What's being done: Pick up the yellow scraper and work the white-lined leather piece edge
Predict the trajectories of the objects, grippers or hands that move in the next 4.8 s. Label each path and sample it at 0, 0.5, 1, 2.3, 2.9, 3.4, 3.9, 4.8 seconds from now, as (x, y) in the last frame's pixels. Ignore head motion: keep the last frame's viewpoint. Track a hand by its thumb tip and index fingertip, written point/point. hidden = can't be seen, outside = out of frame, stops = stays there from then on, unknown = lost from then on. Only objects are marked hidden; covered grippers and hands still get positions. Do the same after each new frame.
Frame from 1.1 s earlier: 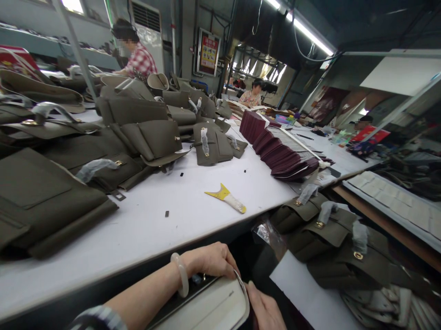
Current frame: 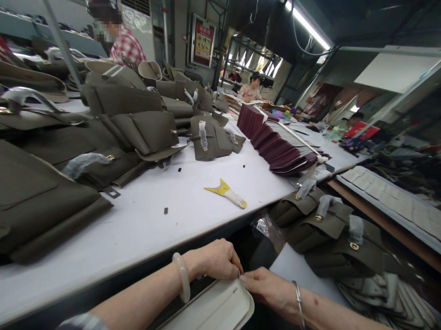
olive leather bag with white-lined panel: (212, 309) (211, 303) (216, 310) (208, 301) (206, 304) (192, 320) outside outside
left hand: (235, 274)/(245, 278) (227, 281)/(242, 276) (196, 305)/(210, 273) unknown
right hand: (240, 278)/(234, 299) (233, 282)/(252, 293) (233, 286)/(249, 297) (189, 273)/(197, 283) (187, 271)/(196, 284) (218, 275)/(211, 275) (201, 275)/(200, 283) (148, 315)/(161, 319)

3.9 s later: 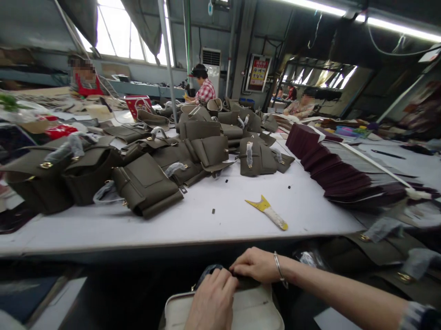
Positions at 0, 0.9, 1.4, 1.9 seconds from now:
olive leather bag with white-lined panel: (224, 312) (192, 318) (179, 321) (174, 327)
left hand: (223, 300)/(236, 293) (179, 289)/(181, 289) (184, 296)/(182, 306) (179, 290)/(176, 306)
right hand: (235, 271)/(233, 279) (196, 280)/(201, 293) (174, 290)/(175, 310) (168, 305)/(162, 299)

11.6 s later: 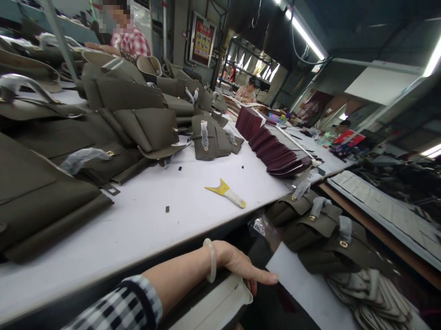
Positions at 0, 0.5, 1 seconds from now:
olive leather bag with white-lined panel: (212, 305) (222, 277) hidden
left hand: (278, 281)/(251, 299) (269, 293)/(248, 294) (240, 297)/(250, 292)

